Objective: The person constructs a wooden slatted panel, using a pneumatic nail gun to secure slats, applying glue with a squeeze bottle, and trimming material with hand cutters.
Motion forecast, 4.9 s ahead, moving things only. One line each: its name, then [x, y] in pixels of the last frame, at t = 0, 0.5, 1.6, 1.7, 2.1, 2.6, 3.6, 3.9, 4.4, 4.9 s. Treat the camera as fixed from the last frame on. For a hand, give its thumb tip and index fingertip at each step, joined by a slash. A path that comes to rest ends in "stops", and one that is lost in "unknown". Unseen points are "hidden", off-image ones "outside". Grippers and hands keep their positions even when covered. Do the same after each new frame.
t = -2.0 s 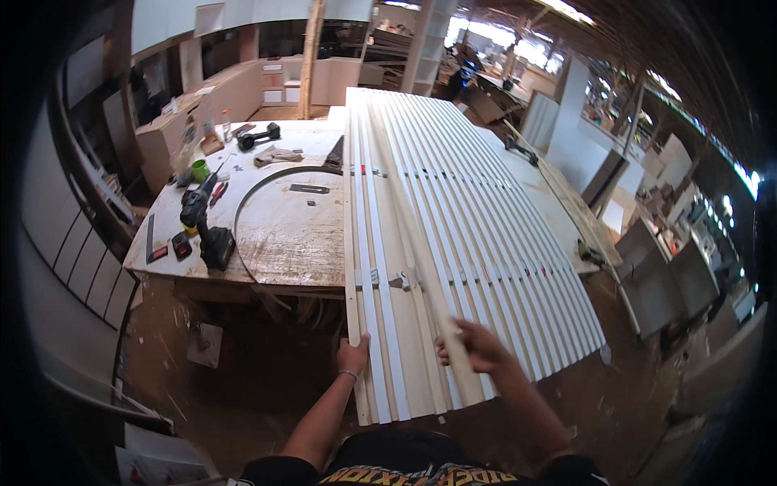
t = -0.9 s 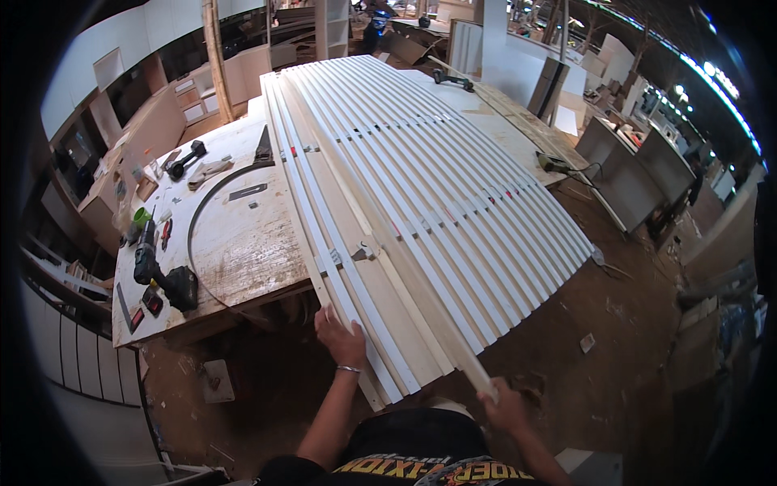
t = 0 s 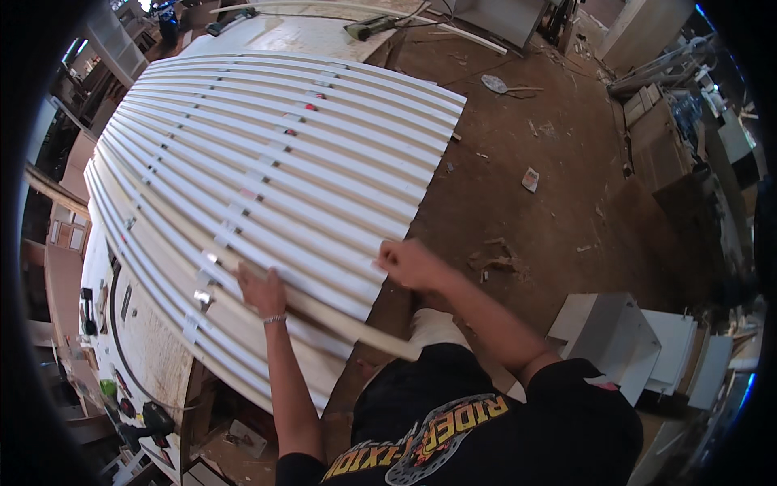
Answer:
long pale wooden slat: [209, 247] [198, 231] [210, 235] stops
long wooden slat with white face: [322, 84] [322, 84] [322, 84] [322, 84] [322, 84] [322, 84] [357, 68] [360, 46] [319, 47] [307, 49]
left hand: [271, 269]/[239, 263] [261, 272]/[238, 270] [395, 190]/[379, 187] [398, 192]/[383, 187] [385, 195]/[370, 191] [381, 192]/[369, 188] [397, 117]/[382, 115] [387, 56]/[385, 52] [391, 61]/[389, 64] [359, 85]/[355, 88]
right hand: [380, 260]/[388, 255] [455, 132]/[462, 126] [452, 128]/[454, 126] [446, 132]/[449, 128] [431, 142]/[432, 130] [431, 139]/[431, 128] [454, 96]/[449, 85] [459, 72]/[455, 63] [449, 66]/[443, 70] [399, 57]/[394, 65]

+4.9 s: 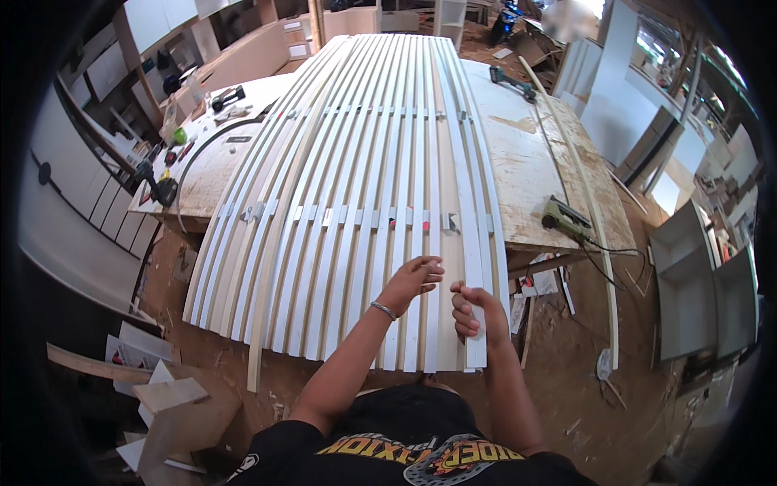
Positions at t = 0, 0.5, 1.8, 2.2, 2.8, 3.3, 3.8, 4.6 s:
long wooden slat with white face: [461, 188] [494, 11] [431, 208] [398, 210] [360, 205] [360, 214] [371, 208] [371, 208]
left hand: [435, 264]/[441, 261] [436, 148]/[484, 167] [420, 365]/[428, 369] [367, 425]/[367, 430] [329, 405]/[329, 395] [295, 392]/[290, 393] [212, 343]/[224, 344] [160, 337]/[162, 343]

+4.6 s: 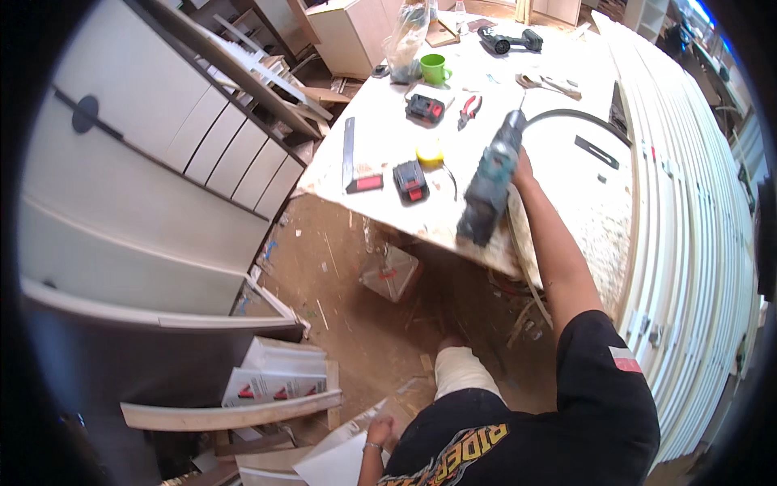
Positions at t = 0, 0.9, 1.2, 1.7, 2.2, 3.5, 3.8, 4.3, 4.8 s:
long wooden slat with white face: [716, 279] [716, 279] [716, 279] [716, 279] [716, 279] [704, 376] [682, 408] [689, 422] [694, 413]
red and black pliers: [469, 111] [599, 187] [506, 377] [551, 480] outside [675, 469] [671, 465] [658, 465] [650, 467]
left hand: [390, 418]/[392, 424] [356, 300]/[358, 303] [424, 317]/[424, 319] [512, 482]/[509, 473] outside [638, 471]/[632, 466] [646, 471]/[643, 469] outside outside
right hand: [498, 153]/[500, 144] [592, 180]/[591, 188] [502, 385]/[506, 383] [537, 473]/[547, 468] outside [667, 474]/[671, 469] [663, 472]/[668, 467] [660, 466]/[662, 461] [643, 476]/[644, 467]

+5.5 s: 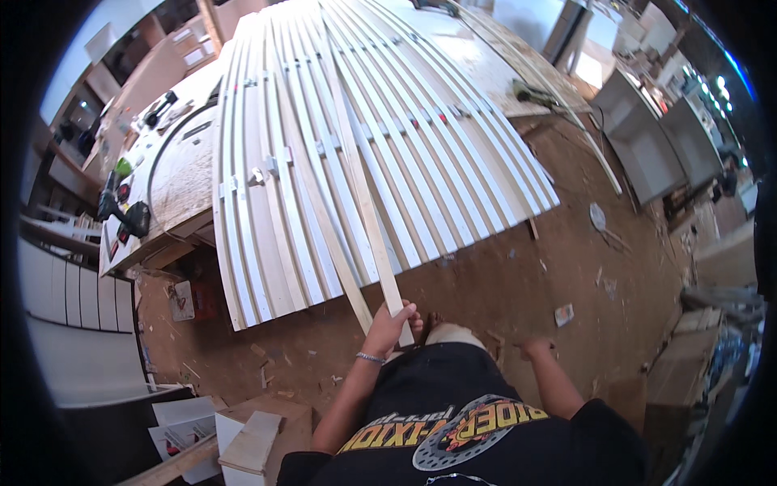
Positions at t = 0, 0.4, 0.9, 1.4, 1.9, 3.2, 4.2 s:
long wooden slat with white face: [353, 164] [369, 148] [373, 142] [407, 125] stops
red and black pliers: [485, 342] [510, 368] [503, 211] [474, 206] stops
left hand: [412, 307]/[409, 305] [431, 304]/[428, 301] [424, 290]/[404, 285] [456, 273]/[419, 268] [522, 297]/[496, 298] [554, 163]/[534, 166] [516, 122]/[488, 118]
right hand: [520, 356]/[524, 351] [507, 372]/[505, 382] [507, 229]/[511, 211] [493, 150]/[494, 150] [482, 105]/[483, 104] [481, 104]/[489, 110] [507, 103]/[503, 102]

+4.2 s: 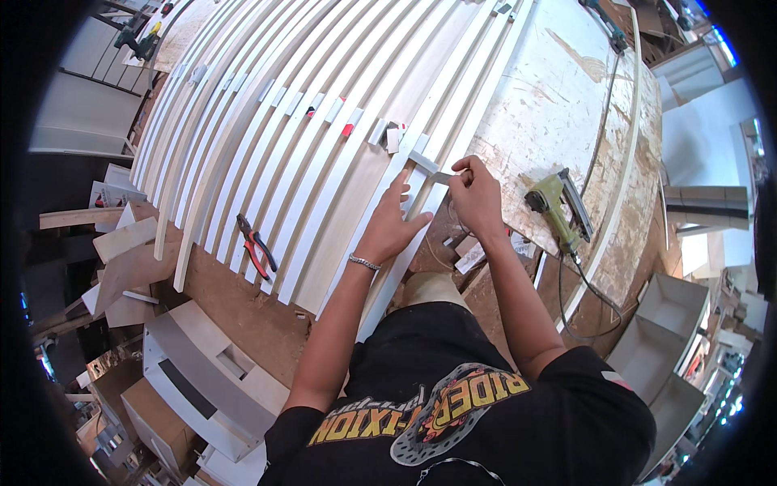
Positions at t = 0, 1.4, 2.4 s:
small grey spacer block: [425, 163] [392, 273] [355, 271]
left hand: [429, 213]/[402, 171] [398, 243]/[410, 247] [358, 254]/[367, 253]
right hand: [455, 178]/[458, 170] [429, 198]/[438, 196] [413, 159]/[434, 136]

